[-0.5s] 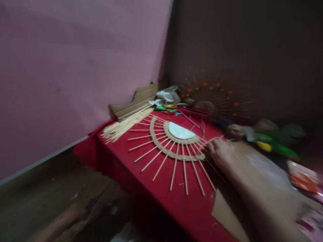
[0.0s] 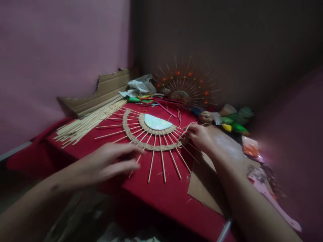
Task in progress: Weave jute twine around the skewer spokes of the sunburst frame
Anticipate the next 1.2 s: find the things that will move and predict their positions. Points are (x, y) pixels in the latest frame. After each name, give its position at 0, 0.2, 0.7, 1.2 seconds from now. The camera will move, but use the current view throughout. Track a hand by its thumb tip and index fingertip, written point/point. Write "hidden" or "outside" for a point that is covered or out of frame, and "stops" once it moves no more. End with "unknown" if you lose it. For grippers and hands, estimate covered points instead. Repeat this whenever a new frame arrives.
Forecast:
sunburst frame with skewer spokes and pale blue center: (154, 133) (154, 124) stops
left hand: (150, 155)/(154, 149) (185, 144)/(180, 141) (173, 143)/(168, 145) (172, 145)/(168, 146)
right hand: (191, 132)/(186, 136) (192, 131)/(185, 133) (184, 141)/(180, 137) (190, 139)/(185, 139)

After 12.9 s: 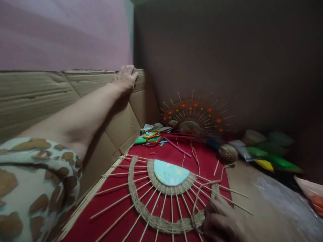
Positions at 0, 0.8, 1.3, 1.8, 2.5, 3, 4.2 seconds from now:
sunburst frame with skewer spokes and pale blue center: (170, 191) (172, 193) (174, 191) (177, 198) stops
large creased cardboard sheet: (86, 111) (102, 138) stops
strand of jute twine: (200, 188) (206, 194) (211, 198) (216, 204) (208, 218) (202, 223) outside
left hand: (139, 83)/(138, 75) (148, 114)/(151, 110) (207, 226)/(205, 227) unknown
right hand: (206, 226)/(210, 240) (206, 223)/(208, 235) (213, 227)/(210, 234) (224, 216)/(223, 216) (219, 228)/(218, 226) (217, 232)/(218, 230) (219, 226)/(208, 227)

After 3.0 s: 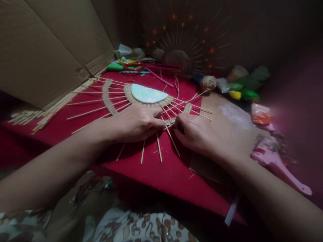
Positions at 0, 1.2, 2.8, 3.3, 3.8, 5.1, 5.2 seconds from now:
sunburst frame with skewer spokes and pale blue center: (148, 106) (150, 107) (145, 109) stops
strand of jute twine: (168, 123) (182, 131) (152, 126) (143, 129) (133, 145) (124, 122) (124, 122)
left hand: (161, 127)/(165, 129) (180, 168)/(181, 168) (131, 130)/(136, 130) unknown
right hand: (178, 128)/(179, 128) (180, 125)/(172, 127) (180, 126)/(173, 129) (158, 128)/(153, 132) (157, 130)/(151, 133) (158, 132)/(152, 133) (158, 130)/(152, 132)

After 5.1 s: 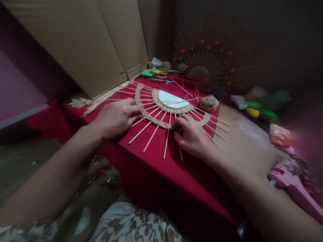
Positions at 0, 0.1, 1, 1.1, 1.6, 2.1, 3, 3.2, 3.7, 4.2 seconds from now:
sunburst frame with skewer spokes and pale blue center: (170, 112) (170, 111) (167, 110) (168, 110) (168, 111) (168, 111) (168, 109) (168, 108) (169, 106) (179, 113)
strand of jute twine: (150, 119) (150, 119) (144, 123) (143, 126) (138, 137) (135, 122) (144, 113) (143, 111) (141, 107) (153, 114)
left hand: (141, 116)/(141, 117) (142, 116)/(142, 118) (134, 123)/(137, 125) (132, 129)/(135, 130) (114, 149)/(125, 151) (118, 118)/(119, 121) (139, 106)/(137, 110) (137, 104)/(137, 109) (137, 101)/(133, 105) (151, 108)/(148, 112)
right hand: (179, 132)/(174, 132) (180, 129)/(175, 131) (157, 126)/(156, 130) (158, 126)/(156, 130) (159, 126)/(156, 129) (159, 126)/(157, 130) (165, 125)/(160, 124) (163, 124)/(158, 124) (163, 121)/(155, 118) (180, 130)/(174, 128)

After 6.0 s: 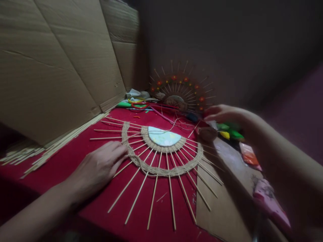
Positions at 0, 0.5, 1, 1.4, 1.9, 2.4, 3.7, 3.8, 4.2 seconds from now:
sunburst frame with skewer spokes and pale blue center: (163, 150) (161, 150) (154, 155) (160, 150) (158, 149) (159, 151) (161, 154) stops
strand of jute twine: (159, 132) (166, 130) (144, 153) (138, 156) (131, 154) (132, 155) (116, 160) (123, 156) (128, 154)
left hand: (127, 157)/(126, 157) (128, 156)/(126, 157) (127, 152)/(127, 154) (125, 151)/(123, 156) (124, 150)/(124, 155) (124, 150)/(125, 153) (100, 155)/(102, 158) (109, 147)/(109, 151) (117, 149)/(117, 150)
right hand: (204, 118)/(204, 112) (208, 112)/(209, 106) (154, 150)/(149, 152) (151, 155)/(143, 156) (144, 160)/(138, 163) (143, 169)/(138, 170) (148, 169)/(141, 176) (148, 171)/(141, 178) (151, 172)/(144, 178)

